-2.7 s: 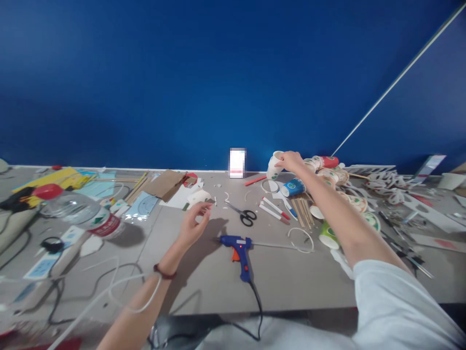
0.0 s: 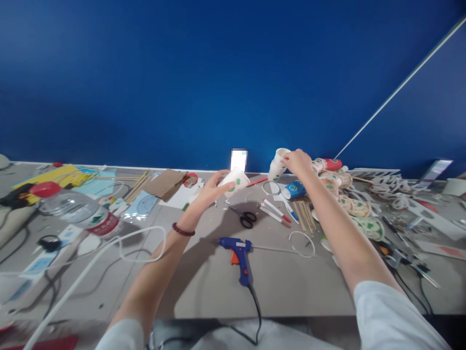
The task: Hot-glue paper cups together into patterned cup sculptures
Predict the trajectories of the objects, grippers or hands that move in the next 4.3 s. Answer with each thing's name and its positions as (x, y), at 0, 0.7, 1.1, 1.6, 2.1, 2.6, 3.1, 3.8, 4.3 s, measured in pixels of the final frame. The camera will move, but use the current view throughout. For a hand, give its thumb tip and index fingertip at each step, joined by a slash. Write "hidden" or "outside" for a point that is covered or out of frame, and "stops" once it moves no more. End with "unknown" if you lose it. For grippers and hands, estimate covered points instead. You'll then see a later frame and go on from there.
white paper cup with green leaf print: (234, 183) (236, 192) (235, 196) (233, 195) (233, 194) (227, 201) (225, 204) stops
white paper cup with green leaf print: (279, 161) (255, 183) (254, 186) (252, 182) (251, 181) (244, 186) (241, 187) (237, 187) (236, 187)
left hand: (236, 183)/(232, 173) (240, 201)/(244, 177) (239, 203)/(241, 183) (236, 198)/(236, 180) (236, 198)/(234, 178) (236, 187)/(237, 177) (237, 188)/(239, 180) (240, 198)/(240, 181) (239, 195)/(239, 181)
right hand: (282, 160)/(283, 162) (262, 175)/(262, 180) (257, 176)/(252, 181) (249, 200)/(248, 192) (246, 197)/(244, 191) (243, 201)/(238, 195) (241, 202)/(238, 198) (239, 202)/(234, 202) (239, 201)/(234, 201)

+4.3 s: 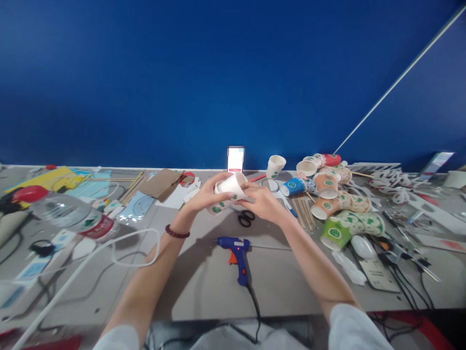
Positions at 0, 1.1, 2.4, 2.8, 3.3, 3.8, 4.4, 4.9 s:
white paper cup with green leaf print: (221, 205) (220, 205) (215, 193) (214, 192) (212, 191) (214, 204) (211, 223) (213, 227)
white paper cup with green leaf print: (232, 186) (231, 185) (223, 168) (222, 166) (219, 166) (221, 179) (213, 195) (216, 198)
blue hot glue gun with orange trigger: (238, 249) (238, 249) (237, 246) (238, 246) (244, 243) (265, 235) (265, 224) (262, 227)
left hand: (235, 194)/(236, 180) (233, 194)/(235, 178) (222, 173)/(222, 167) (220, 171)/(219, 164) (217, 169)/(216, 163) (217, 181)/(221, 178) (202, 197)/(218, 199) (206, 203)/(218, 201)
right hand: (235, 201)/(231, 200) (237, 200)/(234, 201) (241, 262)/(253, 277) (235, 259)/(245, 271) (242, 257)/(247, 268) (255, 248)/(258, 249) (252, 236)/(252, 237) (250, 237)/(249, 236)

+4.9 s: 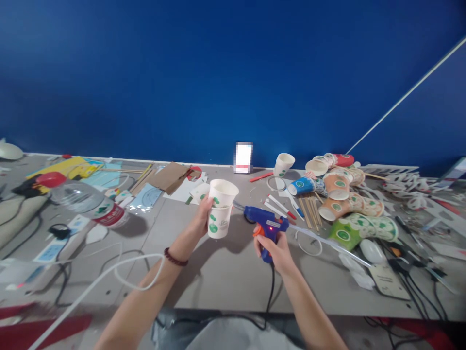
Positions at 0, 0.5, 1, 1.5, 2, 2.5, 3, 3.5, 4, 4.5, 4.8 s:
right hand: (256, 234)/(255, 233) (256, 235)/(255, 233) (256, 236)/(255, 234) (257, 239)/(256, 236) (258, 240)/(258, 238) (258, 240)/(259, 242) (260, 241)/(261, 243) (261, 242)/(262, 244) (261, 243)/(260, 244) (261, 244)/(258, 242) (260, 244)/(257, 238)

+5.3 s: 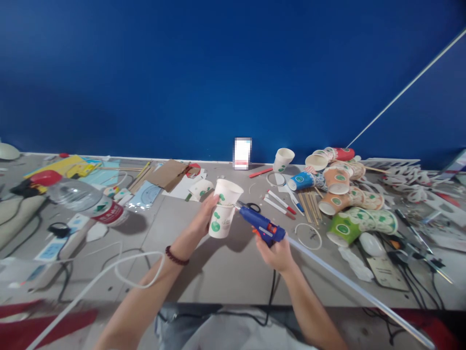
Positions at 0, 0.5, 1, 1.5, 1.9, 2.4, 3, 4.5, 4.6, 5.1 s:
white paper cup with green leaf print: (221, 222) (221, 221) (217, 215) (215, 215) (217, 216) (218, 220) (218, 224) stops
white paper cup with green leaf print: (228, 192) (228, 191) (221, 188) (219, 186) (223, 189) (227, 192) (229, 198) stops
blue hot glue gun with orange trigger: (265, 227) (265, 224) (274, 224) (260, 238) (251, 241) (249, 243) stops
left hand: (220, 195)/(228, 196) (219, 194)/(228, 197) (215, 191)/(221, 189) (213, 193)/(216, 186) (218, 196)/(218, 187) (220, 200)/(223, 189) stops
right hand: (256, 236)/(253, 232) (257, 232)/(257, 226) (274, 224)/(270, 242) (263, 236)/(259, 259) (254, 241)/(258, 261) (252, 244)/(260, 259) (239, 218)/(234, 204) (237, 214)/(232, 216) stops

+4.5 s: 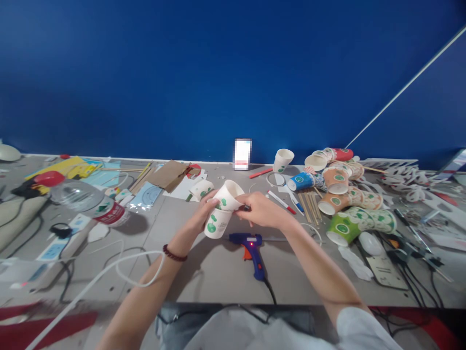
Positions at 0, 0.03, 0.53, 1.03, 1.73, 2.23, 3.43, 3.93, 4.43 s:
white paper cup with green leaf print: (217, 224) (217, 224) (216, 223) (216, 223) (216, 224) (220, 217) (226, 207) stops
white paper cup with green leaf print: (230, 196) (230, 196) (229, 196) (229, 197) (229, 197) (235, 193) (244, 184) stops
right hand: (237, 213)/(232, 215) (237, 214)/(232, 215) (236, 212)/(233, 217) (236, 213)/(233, 218) (236, 213)/(233, 219) (236, 211)/(238, 215) (244, 205)/(244, 203) (246, 203)/(247, 205) (245, 204)/(250, 212)

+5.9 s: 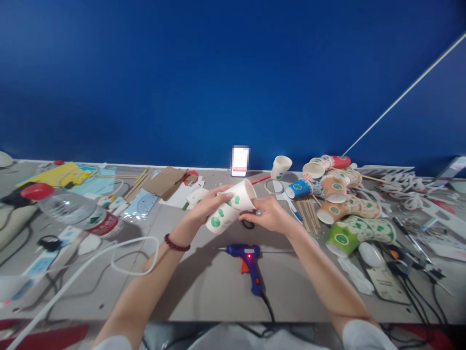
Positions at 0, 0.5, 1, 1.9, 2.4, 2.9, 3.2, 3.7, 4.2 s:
white paper cup with green leaf print: (221, 219) (223, 217) (230, 224) (224, 219) (221, 218) stops
left hand: (234, 194)/(241, 190) (231, 188)/(242, 192) (229, 186)/(246, 201) (233, 191)/(243, 188) (232, 193)/(239, 188) (237, 204)/(242, 192) stops
right hand: (239, 216)/(243, 215) (242, 210)/(241, 209) (243, 213)/(244, 202) (246, 210)/(247, 214) (243, 211)/(245, 213) (242, 216)/(247, 220) (241, 215)/(248, 221) (240, 216)/(251, 222) (240, 216)/(243, 218)

